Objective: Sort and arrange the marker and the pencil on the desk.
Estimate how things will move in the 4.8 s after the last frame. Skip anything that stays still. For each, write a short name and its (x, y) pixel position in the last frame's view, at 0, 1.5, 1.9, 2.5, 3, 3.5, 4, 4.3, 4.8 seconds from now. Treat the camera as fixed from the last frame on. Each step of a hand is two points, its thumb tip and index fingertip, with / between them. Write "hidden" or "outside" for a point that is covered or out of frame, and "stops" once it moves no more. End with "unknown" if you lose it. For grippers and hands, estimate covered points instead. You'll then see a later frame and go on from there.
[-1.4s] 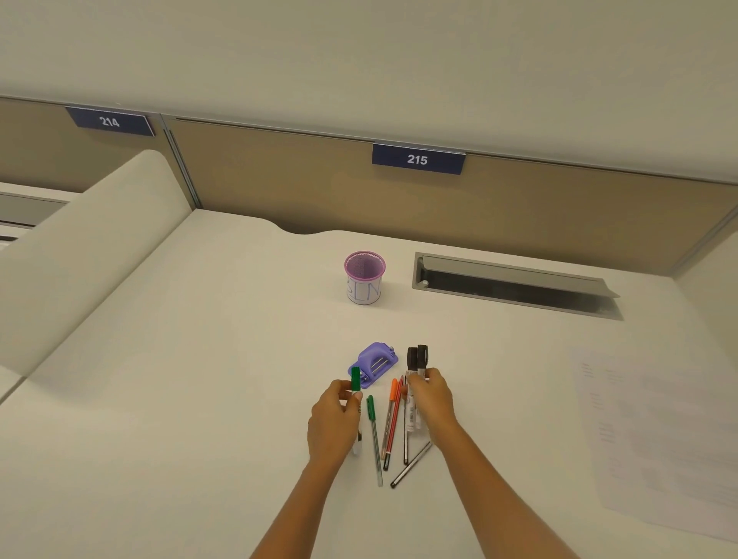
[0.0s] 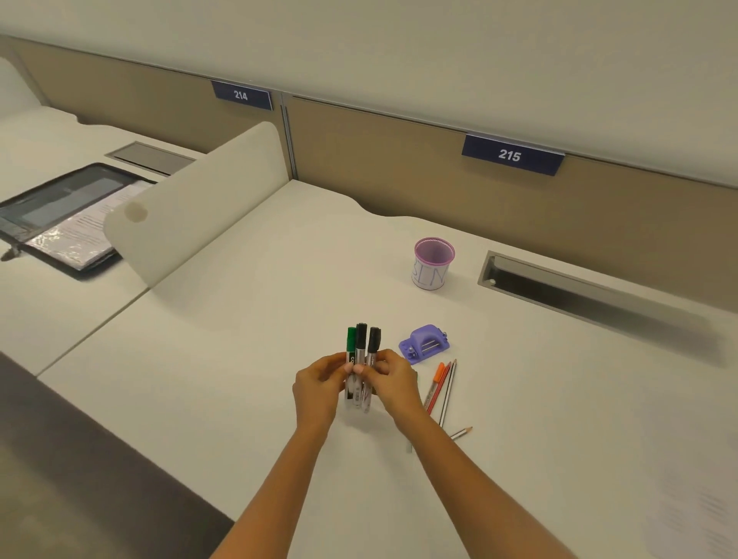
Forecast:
bunch of green- and black-capped markers: (361, 367) (264, 299) stops
pair of green and orange pens: (431, 395) (431, 395) (431, 395) (431, 395) (431, 395) (414, 401) (388, 360) (378, 359) (346, 331)
left hand: (346, 365)/(345, 354) (257, 291)/(260, 288) (256, 290)/(260, 286) (274, 291)/(277, 285) (399, 392)/(389, 388) (410, 392)/(404, 394) (383, 358)/(386, 353) (371, 360)/(376, 352) (332, 328)/(341, 322)
right hand: (352, 362)/(361, 359) (260, 292)/(270, 300) (271, 298)/(274, 301) (307, 312)/(313, 311) (429, 378)/(434, 381) (425, 385)/(430, 390) (388, 363)/(389, 353) (379, 365)/(378, 351) (343, 330)/(345, 322)

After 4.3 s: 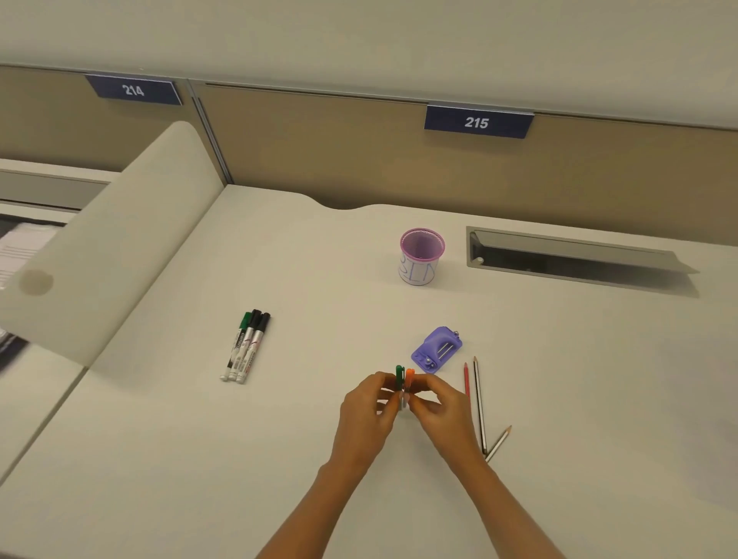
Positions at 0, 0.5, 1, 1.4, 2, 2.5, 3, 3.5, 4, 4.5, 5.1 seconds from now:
pair of green and orange pens: (405, 388) (359, 364) (274, 346) (266, 345) stops
bunch of pencils: (481, 413) (481, 413) (481, 413) (481, 413) (481, 413) (481, 413) (481, 413) (478, 420) (471, 409) (470, 411) (463, 387)
left hand: (400, 393)/(401, 382) (341, 365)/(349, 355) (238, 335)/(241, 326) (223, 333)/(227, 334) (222, 333)/(233, 337) (227, 331)/(223, 326) (365, 358)/(361, 363) (474, 412)/(450, 410) (457, 402)/(463, 397) (466, 401)/(466, 396) (448, 390)/(460, 379)
right hand: (407, 394)/(404, 380) (355, 364)/(354, 354) (269, 341)/(272, 343) (267, 337)/(270, 343) (274, 339)/(273, 346) (282, 352)/(285, 348) (450, 402)/(455, 417) (489, 427)/(503, 443) (472, 401)/(476, 403) (466, 400)/(472, 399) (461, 394)/(458, 388)

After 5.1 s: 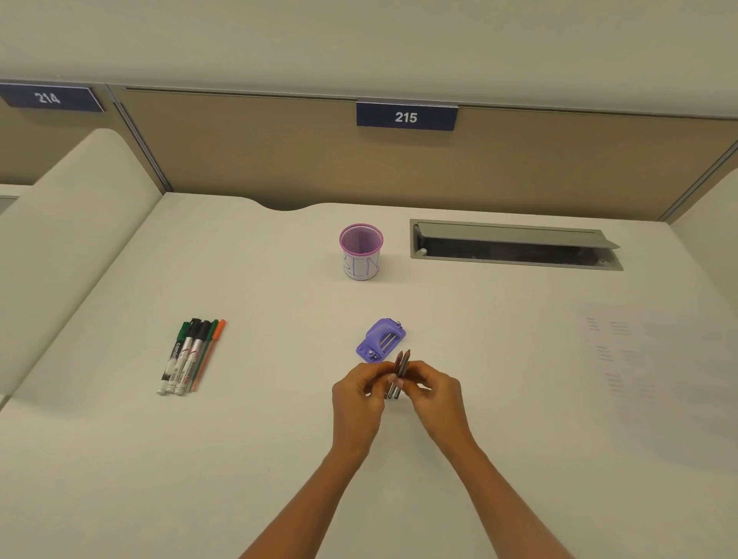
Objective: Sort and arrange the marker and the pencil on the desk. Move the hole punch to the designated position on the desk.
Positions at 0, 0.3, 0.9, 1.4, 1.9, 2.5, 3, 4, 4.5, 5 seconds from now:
bunch of pencils: (398, 375) (391, 375) (355, 374) (298, 358) (225, 357) (218, 357) stops
purple hole punch: (382, 340) (382, 340) (382, 340) (382, 340) (382, 340) (382, 340) (382, 340) (378, 342) (386, 335) (461, 305)
left hand: (384, 379)/(394, 367) (378, 378)/(388, 366) (341, 378)/(350, 365) (276, 358)/(282, 346) (182, 347)/(190, 338) (163, 345)/(170, 344) (159, 344)/(167, 342) (340, 345)/(345, 360) (380, 337)/(387, 342) (451, 301)/(453, 298)
right hand: (397, 382)/(392, 375) (393, 384)/(386, 372) (359, 382)/(353, 372) (289, 361)/(286, 355) (220, 359)/(222, 362) (212, 353)/(224, 356) (231, 352)/(229, 355) (393, 310)/(393, 314) (400, 315)/(401, 326) (478, 301)/(473, 308)

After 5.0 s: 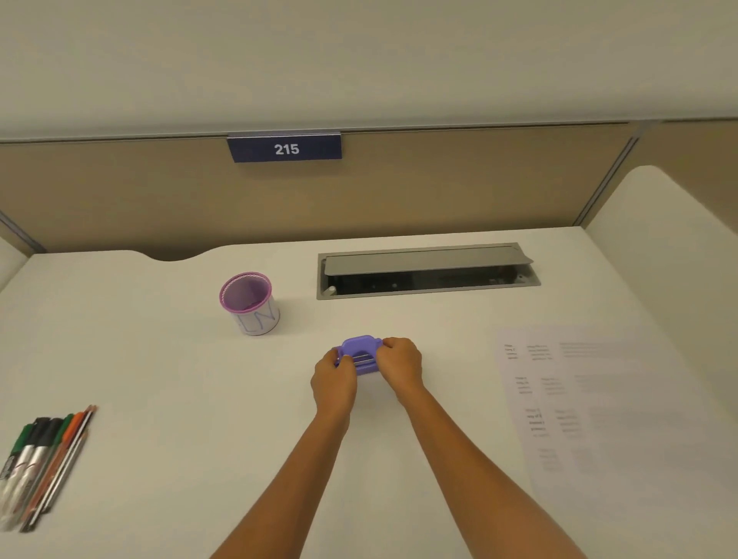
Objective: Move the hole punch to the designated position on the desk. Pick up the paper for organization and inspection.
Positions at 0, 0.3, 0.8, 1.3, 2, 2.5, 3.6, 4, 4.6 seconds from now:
purple hole punch: (361, 355) (395, 318) (404, 304) stops
printed paper sheets: (617, 417) (617, 417) (617, 417) (617, 417) (617, 417) (544, 420) (455, 362) (429, 366) (392, 344)
left hand: (346, 354)/(351, 348) (375, 320)/(376, 319) (382, 310)/(384, 305) (386, 311)/(381, 299) (498, 399)/(494, 404) (527, 397)/(524, 402) (392, 392)/(393, 358) (365, 391)/(380, 374) (338, 408)/(334, 378)
right hand: (384, 345)/(381, 352) (416, 312)/(418, 321) (424, 300)/(427, 308) (423, 297)/(423, 302) (663, 384)/(715, 409) (566, 400)/(624, 400) (512, 401)/(509, 370) (492, 409)/(491, 377) (473, 436)/(467, 411)

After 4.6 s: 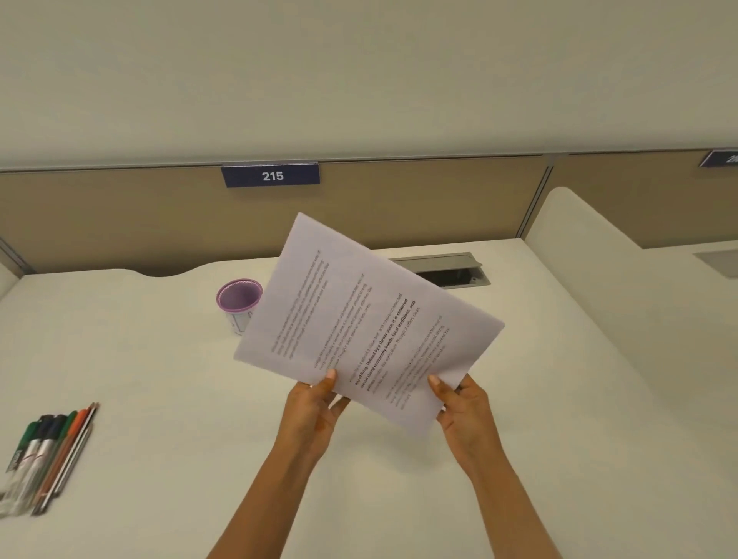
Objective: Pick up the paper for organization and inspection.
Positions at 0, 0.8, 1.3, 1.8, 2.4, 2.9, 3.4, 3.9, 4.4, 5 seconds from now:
printed paper sheets: (369, 325) (399, 410) (370, 355) (408, 361) (416, 362) (417, 365) (382, 336) (410, 362) (401, 418) (401, 361)
left hand: (328, 371)/(323, 348) (319, 407)/(328, 394) (311, 391)/(318, 381) (344, 411)/(345, 399) (361, 370)/(371, 353) (353, 366)/(368, 351) (349, 382)/(354, 366) (317, 351)/(315, 329) (331, 407)/(341, 398) (344, 400)/(348, 394)
right hand: (433, 379)/(429, 363) (458, 419)/(449, 404) (483, 380)/(478, 364) (434, 381)/(430, 359) (455, 380)/(448, 361) (460, 387)/(454, 366) (431, 398)/(427, 377) (473, 391)/(465, 373) (469, 425)/(458, 412) (482, 409)/(469, 397)

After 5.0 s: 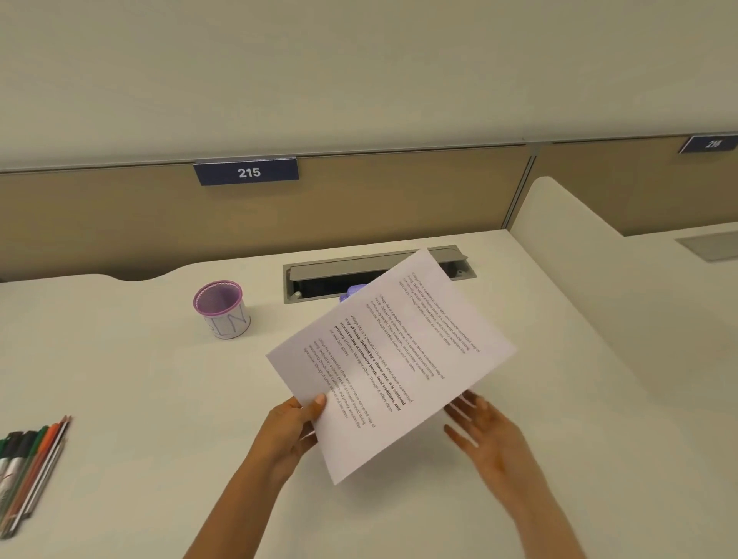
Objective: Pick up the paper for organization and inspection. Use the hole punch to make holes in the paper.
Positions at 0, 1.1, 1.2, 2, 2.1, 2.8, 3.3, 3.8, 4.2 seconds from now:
purple hole punch: (353, 292) (371, 289) (370, 291) (361, 348) (360, 358) (359, 388) (356, 394) stops
printed paper sheets: (386, 360) (430, 387) (429, 386) (409, 407) (411, 413) (404, 423) (411, 414) stops
left hand: (327, 403)/(332, 396) (360, 288)/(355, 282) (360, 292)/(355, 288) (351, 347)/(344, 357) (351, 355)/(343, 365) (356, 385)/(347, 394) (358, 380)/(340, 388) (351, 357)/(335, 343) (344, 360)/(327, 339)
right hand: (467, 406)/(454, 395) (450, 406)/(448, 393) (449, 404)/(447, 390) (438, 418)/(432, 406) (441, 424)/(434, 411) (436, 434)/(430, 419) (440, 420)/(433, 410) (436, 428)/(429, 420) (438, 422)/(430, 416)

